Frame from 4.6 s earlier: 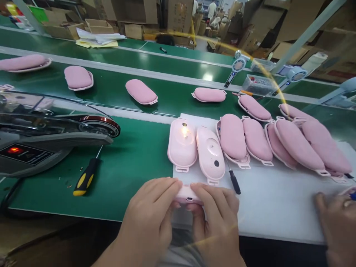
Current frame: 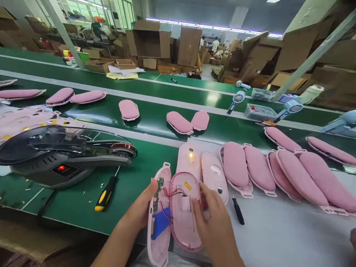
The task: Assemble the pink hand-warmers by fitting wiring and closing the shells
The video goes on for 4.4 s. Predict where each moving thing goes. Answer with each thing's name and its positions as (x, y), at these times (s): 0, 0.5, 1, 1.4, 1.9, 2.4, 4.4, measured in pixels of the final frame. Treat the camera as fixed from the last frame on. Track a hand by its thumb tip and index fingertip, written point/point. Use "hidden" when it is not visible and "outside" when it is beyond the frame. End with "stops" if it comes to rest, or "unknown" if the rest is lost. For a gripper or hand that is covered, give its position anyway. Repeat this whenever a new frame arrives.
pink hand-warmer: (172, 214) (174, 210) (173, 210) (172, 210) (170, 206) (171, 208) (172, 211)
small black screwdriver: (238, 210) (238, 210) (238, 210) (238, 210) (238, 210) (238, 210) (181, 211)
left hand: (155, 179)/(179, 181) (158, 171)/(185, 180) (153, 174)/(178, 179) (153, 175)/(175, 174) (159, 193)/(158, 173) (158, 193)/(159, 174) (162, 202)/(162, 180)
right hand: (190, 198)/(189, 187) (183, 217)/(178, 214) (192, 194)/(190, 184) (200, 209)/(200, 184) (178, 215)/(174, 210) (175, 200)/(171, 207) (173, 212)/(171, 205)

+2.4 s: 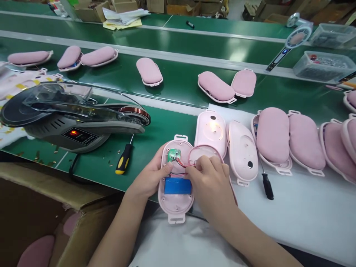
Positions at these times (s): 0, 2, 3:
small black screwdriver: (267, 185) (205, 185) (196, 191)
left hand: (176, 164)/(176, 143) (179, 172)/(177, 150) (180, 170)/(179, 152)
right hand: (194, 171)/(190, 177) (194, 184)/(193, 178) (187, 183)/(183, 179)

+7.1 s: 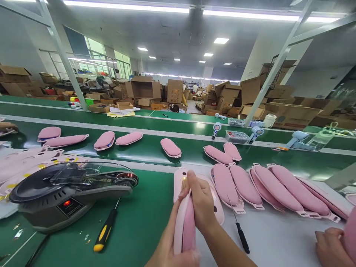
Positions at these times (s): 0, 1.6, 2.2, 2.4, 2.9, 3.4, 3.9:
pink hand-warmer: (185, 224) (173, 210) (180, 218) (183, 220) (190, 228) (184, 236) (192, 246)
right hand: (187, 170)/(181, 201) (167, 218)/(163, 195) unknown

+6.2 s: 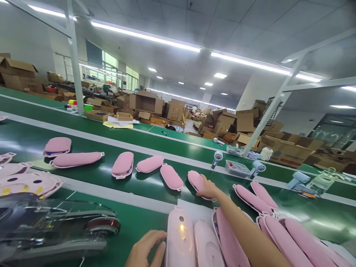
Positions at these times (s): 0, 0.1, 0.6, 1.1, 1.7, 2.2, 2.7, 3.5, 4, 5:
pink hand-warmer: (199, 184) (197, 185) outside outside outside outside outside outside outside outside
right hand: (197, 185)/(198, 181) (196, 189)/(197, 180) outside/(174, 247) outside outside outside outside outside outside outside

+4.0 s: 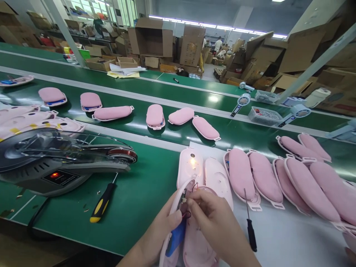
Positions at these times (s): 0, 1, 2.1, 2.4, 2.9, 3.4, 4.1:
pink hand-warmer: (188, 226) (186, 232) (186, 236) (187, 236) (187, 235) (186, 228) (181, 226)
left hand: (182, 207)/(190, 183) (180, 216)/(190, 186) (181, 215)/(189, 187) (183, 222)/(189, 188) (185, 223)/(190, 189) unknown
right hand: (192, 198)/(188, 210) (188, 210)/(189, 219) (192, 205)/(192, 219) (191, 212)/(193, 226) (191, 214)/(196, 225) (211, 208)/(208, 210) (232, 222)/(231, 212)

